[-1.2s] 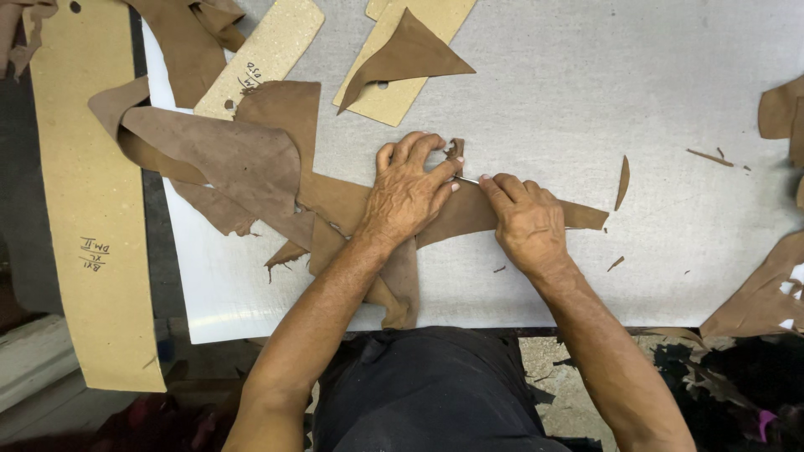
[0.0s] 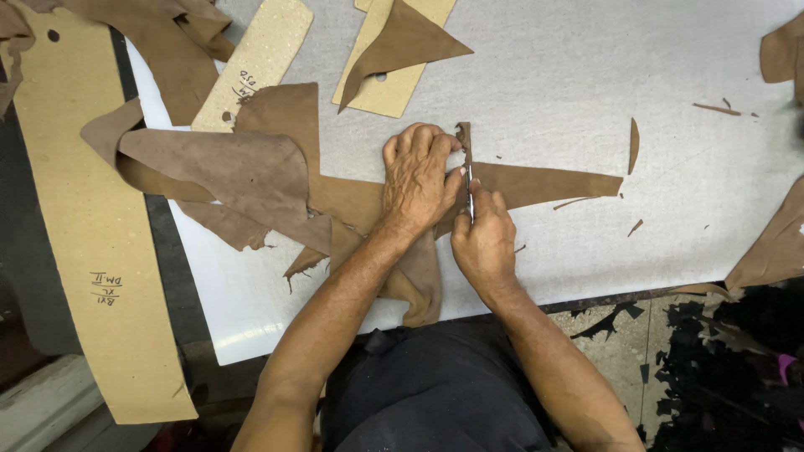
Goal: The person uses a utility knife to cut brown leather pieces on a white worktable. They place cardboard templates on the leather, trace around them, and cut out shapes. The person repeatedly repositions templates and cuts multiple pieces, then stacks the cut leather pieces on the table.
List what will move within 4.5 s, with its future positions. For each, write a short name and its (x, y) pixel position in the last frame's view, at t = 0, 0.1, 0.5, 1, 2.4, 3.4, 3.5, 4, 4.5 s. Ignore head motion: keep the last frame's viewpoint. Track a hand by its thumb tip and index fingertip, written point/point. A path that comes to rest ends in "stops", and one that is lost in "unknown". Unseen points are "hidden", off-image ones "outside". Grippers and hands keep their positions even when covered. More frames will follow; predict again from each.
metal utility knife: (470, 198) (471, 231) (514, 205) (470, 197) (570, 218) (643, 109) (606, 139) (531, 220) (600, 264)
large brown leather hide: (261, 186) (262, 188) (264, 186) (271, 187) (294, 191) (294, 191) (294, 191) (301, 196) (289, 198)
tapered brown leather strip: (521, 186) (521, 186) (522, 185) (524, 181) (485, 189) hidden hidden hidden hidden
small rectangular leather offcut: hidden hidden hidden hidden (586, 186) (586, 186) (586, 186) (512, 241) hidden
curved leather sliver: (633, 144) (633, 144) (633, 144) (633, 144) (633, 144) (633, 144) (627, 141) (530, 219) hidden
long pointed leather offcut: hidden hidden hidden hidden hidden (467, 213) (468, 229) (511, 232) (577, 272)
left hand: (462, 173)/(455, 147) (461, 174)/(455, 149) (459, 199)/(463, 174) (460, 207)/(459, 179) (566, 176)/(558, 166) (482, 193)/(479, 196) (517, 219)/(516, 218) (421, 262)/(408, 247) (333, 276)/(309, 258)
right hand: (470, 221)/(475, 189) (471, 245)/(472, 213) (542, 219)/(523, 202) (509, 212)/(484, 191) (571, 242)/(576, 213) (645, 126)/(658, 122) (597, 169)/(617, 161) (540, 237)/(539, 229) (606, 278)/(600, 275)

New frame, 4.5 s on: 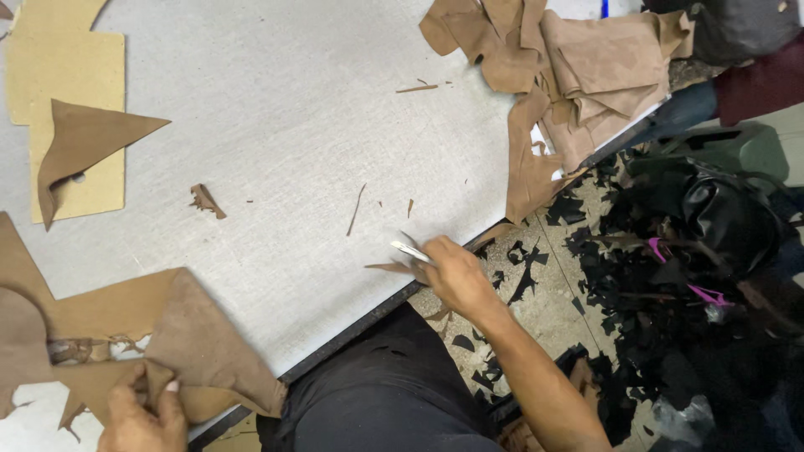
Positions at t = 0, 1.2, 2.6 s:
metal utility knife: (412, 251) (468, 204) (474, 166)
large brown leather hide: (88, 329) (143, 308) (100, 331)
long pointed leather offcut: (397, 267) (473, 239) hidden
ragged brown leather piece: (214, 345) (388, 192) (396, 174)
left hand: (170, 387)/(133, 381) (260, 329)/(250, 315) (150, 113)/(74, 51)
right hand: (420, 261)/(418, 261) (464, 208)/(456, 213) (453, 172)/(463, 169)

